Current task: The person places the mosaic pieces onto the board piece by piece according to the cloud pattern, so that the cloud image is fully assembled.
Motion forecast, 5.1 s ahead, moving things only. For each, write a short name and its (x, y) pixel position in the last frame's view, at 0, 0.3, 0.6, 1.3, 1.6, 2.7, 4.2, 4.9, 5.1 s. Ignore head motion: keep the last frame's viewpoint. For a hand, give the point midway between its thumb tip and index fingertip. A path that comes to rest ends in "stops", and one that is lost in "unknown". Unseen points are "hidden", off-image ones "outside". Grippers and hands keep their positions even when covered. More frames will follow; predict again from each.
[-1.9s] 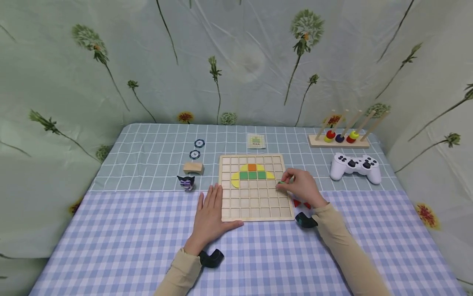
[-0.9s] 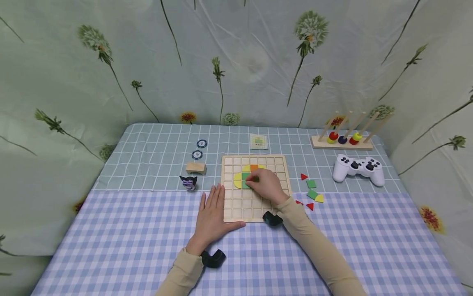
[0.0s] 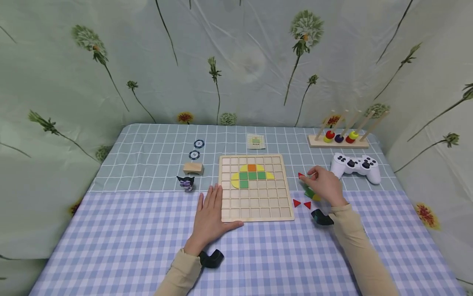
green square tile: (307, 184) (307, 183) (306, 182) (263, 180) (253, 184) stops
green square tile: (310, 193) (310, 193) (310, 193) (310, 193) (310, 193) (310, 193) (263, 183) stops
right hand: (304, 178) (308, 184) (306, 183) (261, 182) (253, 183) (297, 185) (263, 184) (263, 184) (279, 182)

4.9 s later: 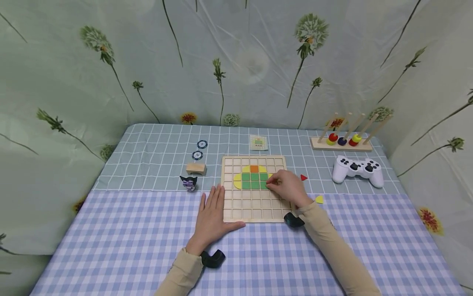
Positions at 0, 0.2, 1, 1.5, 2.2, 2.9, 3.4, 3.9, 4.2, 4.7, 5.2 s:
yellow quarter-circle tile: (320, 199) (320, 199) (318, 199) (323, 200) (294, 183) (275, 184) stops
red triangle tile: (304, 178) (304, 178) (304, 178) (304, 178) (304, 178) (304, 178) (304, 178) (303, 177) (302, 177) (297, 176) (263, 185)
right hand: (266, 185) (282, 184) (318, 201) (320, 204) (291, 185) (274, 184) (273, 185) (303, 174) (303, 178) (294, 179) (261, 187)

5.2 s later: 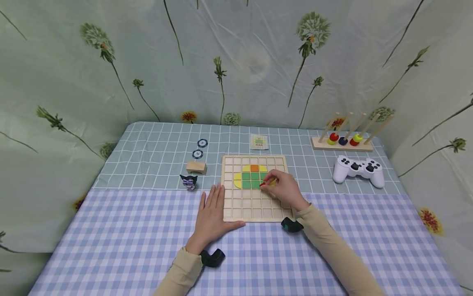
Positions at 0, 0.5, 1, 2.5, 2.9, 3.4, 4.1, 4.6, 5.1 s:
red triangle tile: (264, 184) (248, 193) stops
red triangle tile: (299, 205) (299, 205) (299, 205) (298, 204) (300, 205) (275, 193) (258, 193) stops
right hand: (261, 186) (245, 196) (245, 196) (295, 207) (298, 205) (273, 196) (254, 195) (254, 195) (282, 191)

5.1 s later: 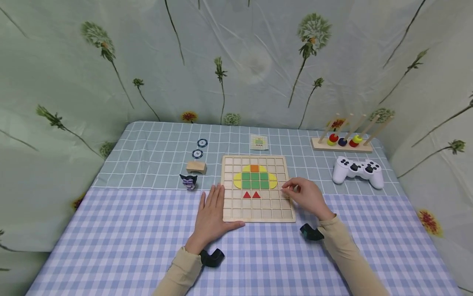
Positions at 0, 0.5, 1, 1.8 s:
red triangle tile: (310, 207) (310, 207) (311, 206) (278, 196)
right hand: (282, 191) (309, 203) (309, 211) (276, 198)

